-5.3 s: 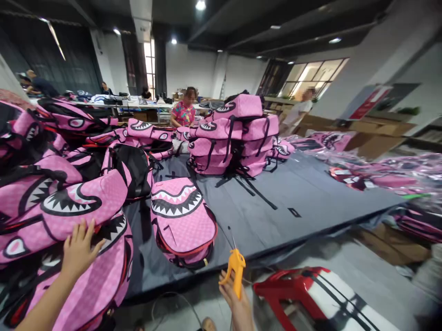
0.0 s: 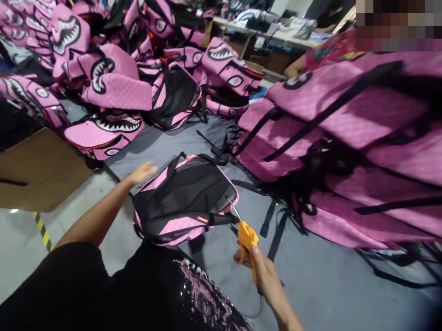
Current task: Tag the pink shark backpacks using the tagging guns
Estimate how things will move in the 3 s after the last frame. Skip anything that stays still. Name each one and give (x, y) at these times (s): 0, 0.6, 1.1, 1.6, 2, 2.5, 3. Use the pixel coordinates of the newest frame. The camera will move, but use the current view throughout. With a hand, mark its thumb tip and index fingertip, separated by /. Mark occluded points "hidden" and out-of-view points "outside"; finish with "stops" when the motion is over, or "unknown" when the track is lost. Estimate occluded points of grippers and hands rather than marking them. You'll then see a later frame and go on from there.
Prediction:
orange gun tool with metal nozzle: (247, 243) (226, 194) (189, 178) (204, 203) (221, 230) (209, 253) (177, 266)
pink shark backpack: (186, 200) (174, 184) (176, 185) (181, 185) (184, 186) (191, 195) hidden
left hand: (161, 171)/(155, 166) (146, 167)/(154, 178) (152, 168)/(154, 178) (165, 193)/(172, 182) (162, 221)/(171, 210) (173, 213)/(177, 209) unknown
right hand: (251, 246)/(238, 260) (215, 200)/(219, 219) (191, 177)/(195, 189) unknown

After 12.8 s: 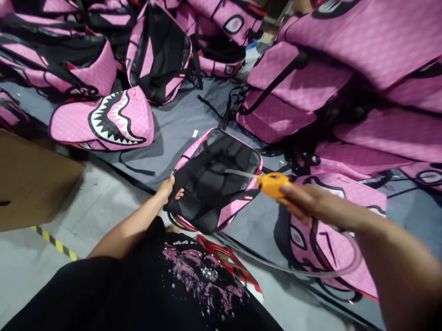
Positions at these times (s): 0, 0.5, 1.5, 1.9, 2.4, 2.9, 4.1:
orange gun tool with metal nozzle: (274, 186) (248, 188) (212, 191) (212, 194) (264, 185) (262, 202) (229, 261)
left hand: (179, 177)/(185, 184) (183, 179)/(186, 180) (189, 182)/(189, 182) (190, 184)/(189, 181) (200, 189)/(199, 175) (218, 208)/(220, 191) (183, 184)/(187, 184)

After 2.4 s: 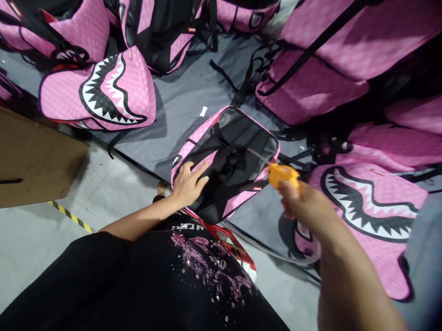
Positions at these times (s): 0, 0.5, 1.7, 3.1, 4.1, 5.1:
orange gun tool with metal nozzle: (282, 177) (275, 194) (230, 249) (218, 234) (182, 239) (198, 239)
left hand: (205, 176)/(205, 161) (224, 197)/(228, 179) (186, 171)/(191, 171) (180, 160)/(198, 175) (190, 202)/(194, 181) (182, 211)/(198, 196)
right hand: (275, 181)/(272, 192) (284, 185)/(291, 194) (230, 254)/(236, 257) (214, 241)/(221, 236) (178, 244)/(181, 241) (194, 244)/(196, 237)

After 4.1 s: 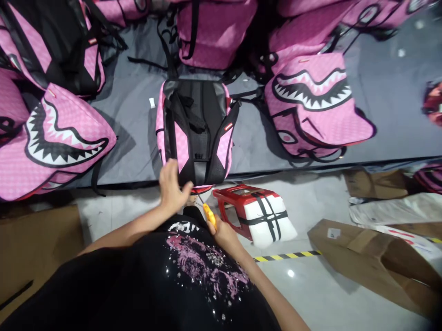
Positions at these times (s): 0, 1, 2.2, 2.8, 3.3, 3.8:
orange gun tool with metal nozzle: (210, 216) (221, 206) hidden (228, 154) (201, 155) (200, 163)
pink shark backpack: (195, 135) (188, 129) (184, 119) (165, 115) (172, 117) (185, 112)
left hand: (193, 181)/(184, 163) (193, 193)/(195, 172) (186, 103)/(186, 110) (161, 84)/(157, 105) (191, 99)/(182, 113) (201, 98)/(188, 111)
right hand: (209, 222)/(210, 219) (221, 212)/(219, 207) unknown

